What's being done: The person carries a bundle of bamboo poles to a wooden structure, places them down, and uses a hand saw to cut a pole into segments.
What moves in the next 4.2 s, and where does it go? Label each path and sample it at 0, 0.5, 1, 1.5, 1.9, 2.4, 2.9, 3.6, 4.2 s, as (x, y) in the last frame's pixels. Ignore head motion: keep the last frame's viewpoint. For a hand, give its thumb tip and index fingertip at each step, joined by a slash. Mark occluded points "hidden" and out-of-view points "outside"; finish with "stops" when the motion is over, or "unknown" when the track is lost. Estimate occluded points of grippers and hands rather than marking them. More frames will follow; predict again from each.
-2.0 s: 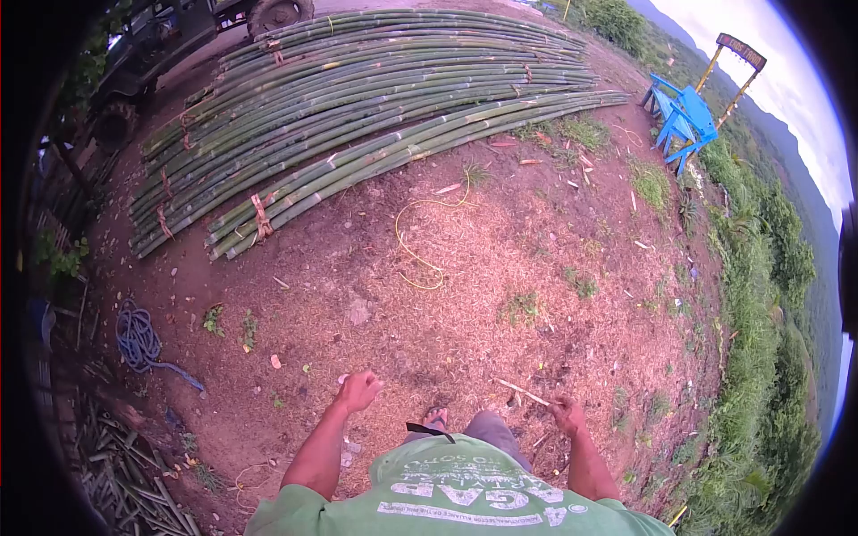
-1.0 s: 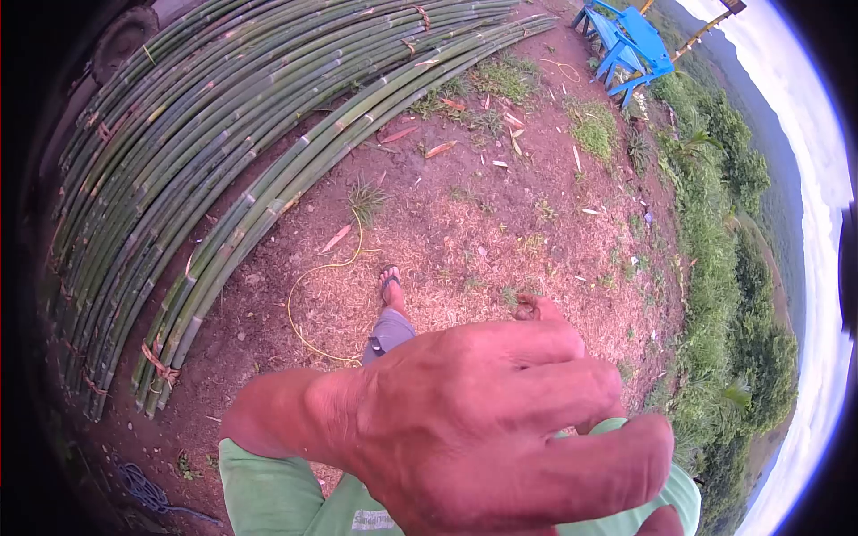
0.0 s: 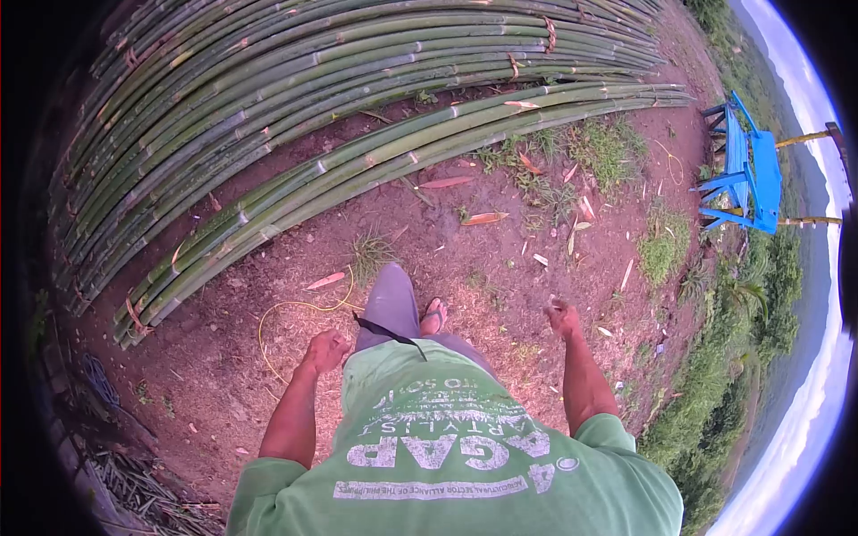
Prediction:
tied bundle of green bamboo poles: (382, 153) (382, 153) (382, 153) (412, 129) (409, 145) (404, 142) (398, 155) (424, 161) (453, 154)
left hand: (348, 345)/(342, 344) (374, 260)/(369, 270) (390, 191)/(401, 206) (397, 142)/(398, 160) (376, 148)/(380, 174) (389, 139)/(377, 164) (388, 165)/(396, 171) (380, 185)/(387, 182) (392, 182)/(396, 179)
right hand: (545, 312)/(553, 304) (522, 216)/(522, 209) (500, 126)/(509, 127) (443, 106)/(451, 108) (453, 115)/(460, 114) (450, 114)/(456, 109) (426, 107)/(439, 111) (447, 109)/(456, 112) (449, 103)/(461, 109)

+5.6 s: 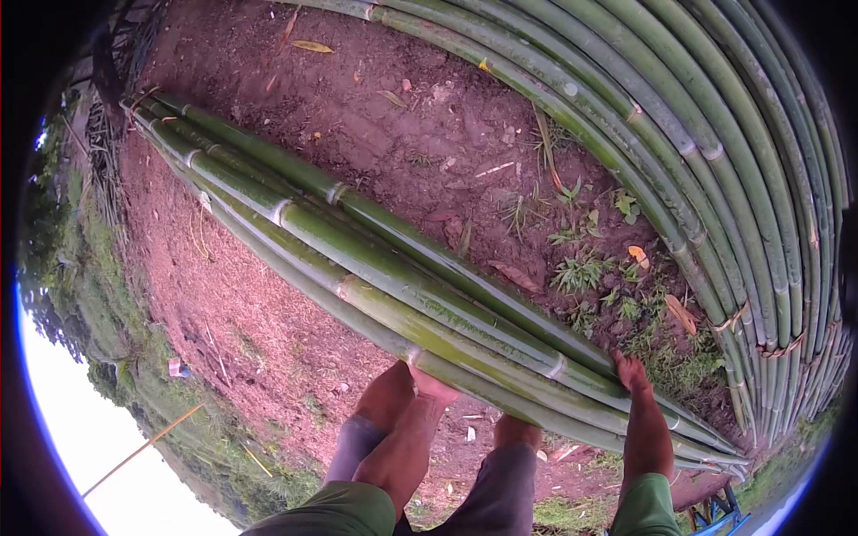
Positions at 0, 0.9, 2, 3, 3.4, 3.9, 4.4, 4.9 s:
tied bundle of green bamboo poles: (442, 319) (269, 447) (117, 297) (96, 305) (123, 306) (100, 309) (97, 321) (106, 313)
left hand: (410, 344)/(446, 326) outside (125, 433)/(131, 427) (105, 370)/(108, 355) (117, 361)/(120, 347) (102, 352)/(101, 339) (97, 357)/(95, 345) (104, 342)/(104, 331)
right hand: (611, 354)/(618, 356) (672, 504)/(665, 492) outside (138, 425)/(157, 422) (157, 382)/(176, 381) (107, 365)/(118, 368) (107, 353)/(117, 355) (110, 329)/(118, 330)

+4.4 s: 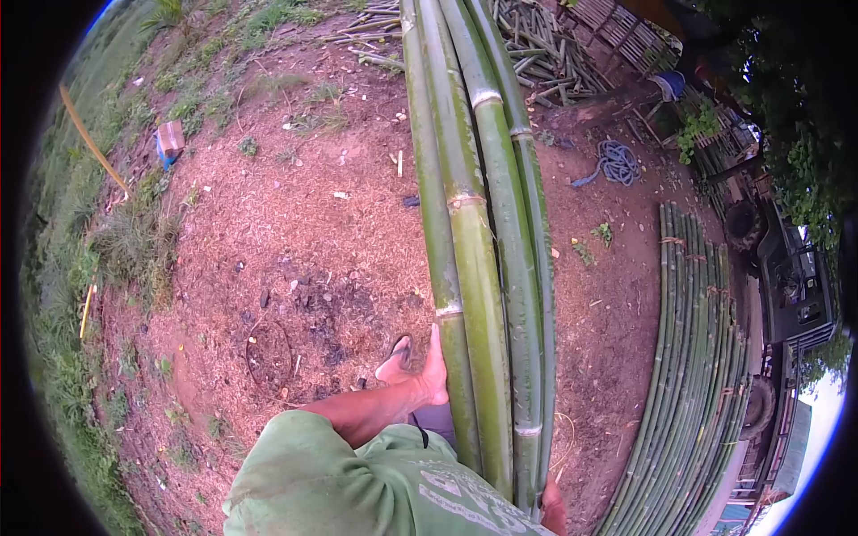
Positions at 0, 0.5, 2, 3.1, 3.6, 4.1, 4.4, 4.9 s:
tied bundle of green bamboo poles: (493, 311) (414, 212) (349, 36) outside outside outside outside outside
left hand: (433, 328)/(481, 343) (356, 209)/(394, 226) (315, 29)/(333, 35) outside outside outside outside outside
right hand: (550, 476)/(533, 478) (494, 373)/(482, 382) (382, 72)/(381, 89) (355, 3)/(355, 12) outside outside outside outside

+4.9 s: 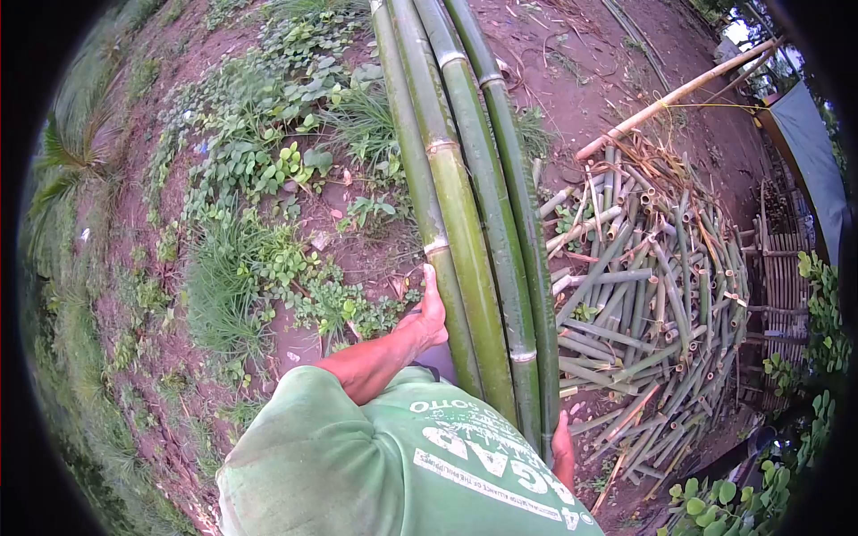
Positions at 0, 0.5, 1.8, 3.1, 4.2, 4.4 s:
tied bundle of green bamboo poles: (485, 248) (461, 183) (527, 48) (596, 8) (615, 16) (619, 15)
left hand: (425, 266)/(469, 276) (423, 176)/(454, 197) (513, 15)/(529, 40) outside/(604, 10) (611, 11)/(619, 23) (614, 11)/(622, 23)
right hand: (565, 415)/(553, 422) (563, 338)/(550, 362) (609, 157)/(597, 176) (646, 68)/(640, 83) (650, 57)/(646, 70) (650, 50)/(647, 65)

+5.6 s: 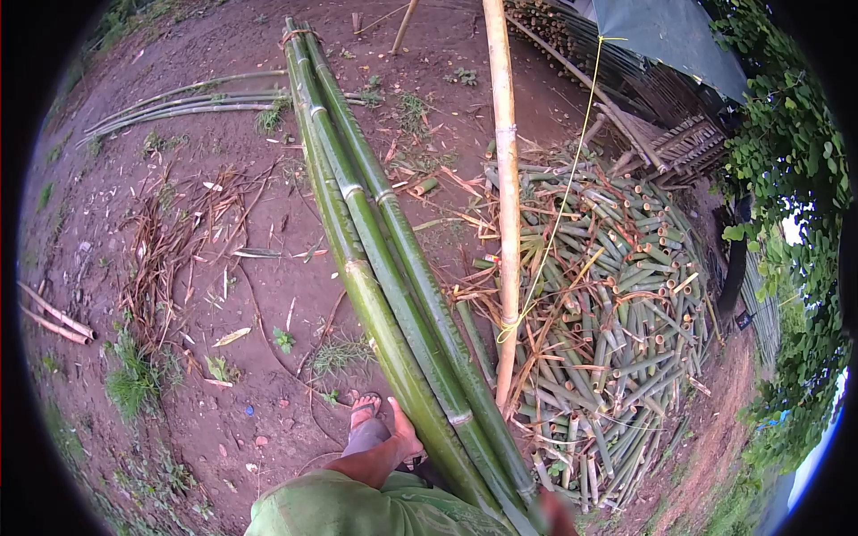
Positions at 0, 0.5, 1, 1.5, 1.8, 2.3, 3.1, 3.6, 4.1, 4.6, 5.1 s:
tied bundle of green bamboo poles: (409, 328) (443, 318) (458, 316) (466, 313) (446, 270) (440, 219) (412, 144) (381, 148) (385, 162) (411, 165) (417, 120)
left hand: (390, 398)/(430, 402) (416, 382)/(446, 392) (424, 370)/(446, 385) (421, 355)/(441, 377) (401, 305)/(425, 329) (400, 243)/(422, 266) (379, 160)/(398, 181) (342, 164)/(353, 189) (341, 174)/(350, 196) (366, 166)/(370, 188) (387, 118)/(387, 134)
right hand: (543, 495)/(539, 491) (535, 492)/(529, 498) (521, 495)/(514, 500) (509, 511)/(499, 514) (483, 490)/(480, 505) (444, 418)/(446, 432) (359, 293)/(352, 323) (288, 292)/(276, 314) (264, 292)/(253, 311) (260, 244)/(246, 264) (275, 163)/(262, 179)

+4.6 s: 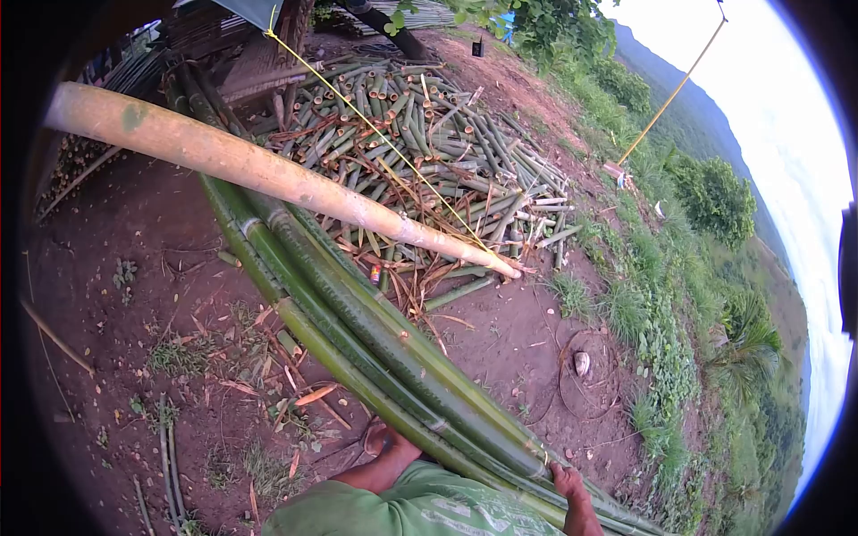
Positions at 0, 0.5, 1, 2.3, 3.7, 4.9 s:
tied bundle of green bamboo poles: (375, 355) (312, 346) (314, 389) (319, 453) (264, 286) (224, 115)
left hand: (391, 410)/(417, 399) (317, 392)/(349, 389) (294, 415)/(332, 420) (293, 445)/(333, 458) (146, 372)/(149, 389) (131, 267)/(133, 271)
right hand: (553, 463)/(554, 472) (482, 498)/(481, 508) outside outside (266, 486)/(278, 492) (198, 155)/(206, 149)

